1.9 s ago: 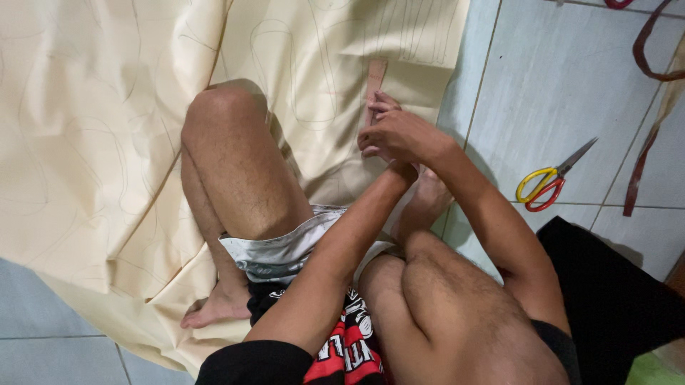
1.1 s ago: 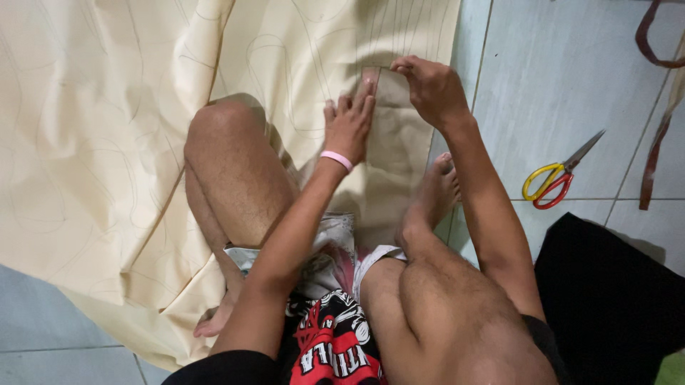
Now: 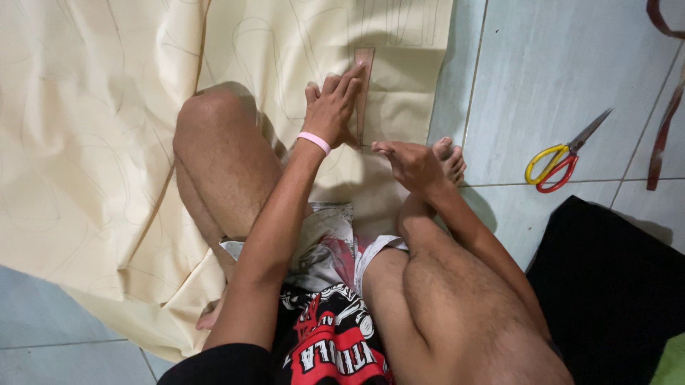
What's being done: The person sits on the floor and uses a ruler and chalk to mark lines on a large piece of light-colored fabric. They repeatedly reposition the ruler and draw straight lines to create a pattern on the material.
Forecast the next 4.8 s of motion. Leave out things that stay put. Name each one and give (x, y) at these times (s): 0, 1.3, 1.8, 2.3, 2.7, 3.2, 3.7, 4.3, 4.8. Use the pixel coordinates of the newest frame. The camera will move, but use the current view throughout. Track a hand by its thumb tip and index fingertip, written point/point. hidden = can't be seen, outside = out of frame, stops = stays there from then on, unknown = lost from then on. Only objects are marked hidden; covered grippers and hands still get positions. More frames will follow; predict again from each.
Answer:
tapered brown cardboard template (ruler): (362, 94) (379, 106) (376, 105) (375, 103) (375, 102) (372, 94) (373, 91) (376, 100) (376, 93)
thin marking pen: (369, 145) hidden hidden hidden hidden hidden hidden hidden (392, 54)
left hand: (355, 152)/(359, 85) (371, 127)/(369, 85) (362, 138)/(373, 76) (363, 141)/(372, 75) (365, 142)/(373, 73) (381, 120)/(387, 86) (406, 125)/(389, 97) (390, 117)/(392, 89) (373, 110)/(380, 78)
right hand: (385, 151)/(379, 144) (388, 160)/(399, 114) (381, 156)/(382, 110) (380, 155)/(382, 110) (380, 154)/(382, 109) (428, 85)/(430, 69) (362, 144)/(358, 138) (390, 75)/(387, 71) (409, 51)/(402, 51)

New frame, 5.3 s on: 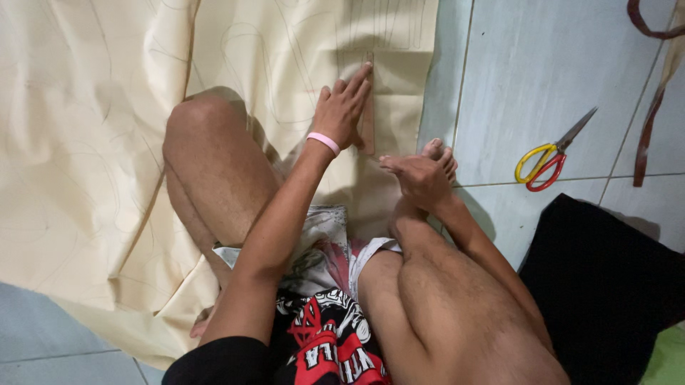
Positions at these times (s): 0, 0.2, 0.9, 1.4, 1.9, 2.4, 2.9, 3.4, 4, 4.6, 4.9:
tapered brown cardboard template (ruler): (368, 107) (366, 106) (366, 101) (364, 101) (364, 100) (376, 89) (382, 97) stops
thin marking pen: (380, 159) (370, 158) (379, 67) (377, 57) (377, 55) (435, 102) hidden hidden hidden hidden hidden
left hand: (358, 152)/(366, 83) (358, 150)/(368, 92) (355, 141)/(366, 104) (358, 134)/(373, 103) (354, 126)/(369, 107) (378, 111)/(358, 96) (375, 140)/(370, 78) (371, 129)/(371, 46) (374, 142)/(371, 81) stops
right hand: (389, 171)/(384, 164) (389, 165)/(377, 159) (391, 66)/(386, 63) (393, 54)/(386, 50) (388, 53)/(384, 50) (452, 99)/(445, 101) (386, 157)/(385, 120) (387, 157)/(387, 125) (382, 157)/(385, 118) stops

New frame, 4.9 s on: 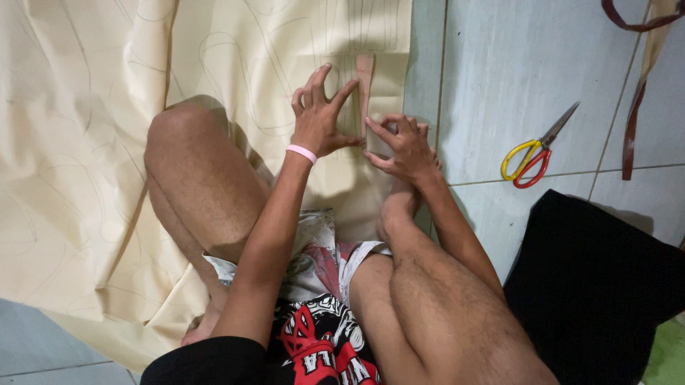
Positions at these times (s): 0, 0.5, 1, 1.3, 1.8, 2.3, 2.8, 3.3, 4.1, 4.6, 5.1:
tapered brown cardboard template (ruler): (364, 102) (364, 101) (368, 97) (361, 94) (364, 101) (367, 95) (367, 96) (367, 98) (364, 99) (373, 114) (378, 108)
thin marking pen: hidden hidden hidden hidden (364, 67) (388, 53) (375, 166) (379, 152) (381, 136) hidden hidden
left hand: (361, 150)/(355, 83) (358, 149)/(354, 90) (374, 139)/(385, 104) (368, 142)/(382, 105) (362, 142)/(382, 102) (371, 118)/(373, 100) (363, 148)/(365, 94) (362, 150)/(363, 96) (358, 130)/(370, 101) (374, 129)/(360, 103) (368, 148)/(375, 89)
right hand: (368, 159)/(369, 121) (369, 159)/(368, 121) (396, 101)/(392, 89) (364, 148)/(354, 140) (372, 73)/(373, 70) (402, 50)/(396, 53) (390, 170)/(382, 167) (397, 158)/(391, 156) (398, 140)/(394, 136) (418, 140)/(418, 131) (383, 161)/(387, 122)

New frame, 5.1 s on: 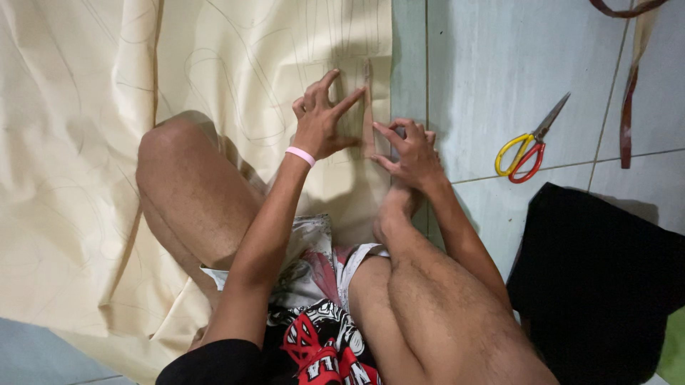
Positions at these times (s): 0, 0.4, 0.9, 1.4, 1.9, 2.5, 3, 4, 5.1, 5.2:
left hand: (360, 151)/(363, 92) (360, 150)/(364, 89) (363, 151)/(365, 87) (363, 152)/(368, 87) (363, 152)/(368, 87) (361, 157)/(367, 86) (362, 146)/(362, 90) (367, 144)/(384, 105) (361, 152)/(362, 89) (360, 149)/(365, 91)
right hand: (375, 163)/(377, 124) (376, 159)/(377, 123) (376, 160)/(375, 124) (378, 161)/(376, 125) (378, 160)/(378, 125) (377, 160)/(377, 125) (380, 149)/(385, 115) (379, 99)/(379, 90) (394, 173)/(387, 168) (392, 170)/(383, 164)

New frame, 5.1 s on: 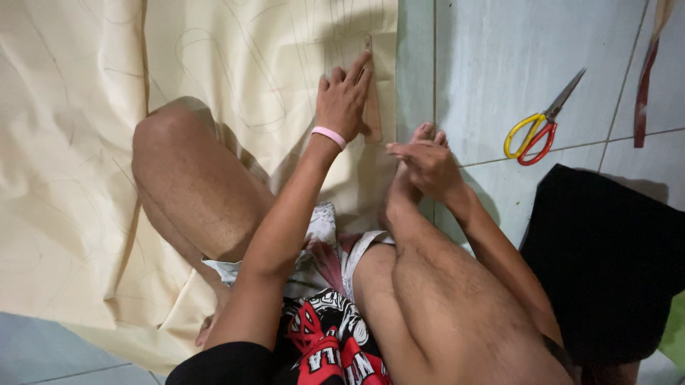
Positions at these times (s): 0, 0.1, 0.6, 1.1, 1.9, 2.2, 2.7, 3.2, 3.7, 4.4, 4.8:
tapered brown cardboard template (ruler): (371, 92) (374, 89) (371, 86) (369, 87) (374, 84) (375, 83) (383, 84) stops
thin marking pen: (386, 147) (380, 147) (399, 81) (379, 52) (419, 26) (425, 78) hidden hidden hidden hidden hidden
left hand: (366, 134)/(366, 66) (365, 131)/(369, 68) (366, 130)/(372, 86) (363, 128)/(371, 87) (348, 89)/(346, 77) (375, 103)/(359, 75) (383, 130)/(372, 67) (380, 129)/(370, 68) stops
right hand: (401, 156)/(394, 150) (399, 153)/(389, 147) (412, 91)/(406, 85) (393, 53)/(389, 51) (443, 39)/(432, 35) (434, 76)/(431, 74) (392, 149)/(393, 102) (388, 149)/(388, 103) (387, 146)/(387, 103) (388, 143)/(387, 102) (389, 141)/(388, 104)

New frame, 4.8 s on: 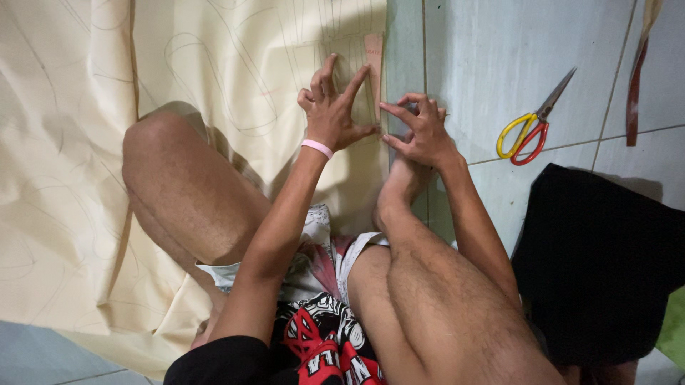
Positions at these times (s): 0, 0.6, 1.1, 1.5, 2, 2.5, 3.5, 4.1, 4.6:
thin marking pen: hidden hidden hidden hidden (377, 40) (396, 36) (394, 141) (390, 133) (390, 123)
left hand: (373, 137)/(366, 70) (370, 130)/(367, 69) (389, 124)/(386, 86) (380, 134)/(392, 89) (401, 101)/(397, 80) (380, 101)/(382, 77) (377, 141)/(372, 80) (374, 142)/(369, 80) (371, 141)/(380, 86)
right hand: (385, 145)/(383, 108) (383, 147)/(383, 109) (405, 95)/(395, 86) (385, 138)/(377, 132) (393, 34)/(386, 35) (415, 31)/(410, 32) (410, 149)/(404, 142) (407, 135)/(401, 132) (414, 131)/(406, 125)

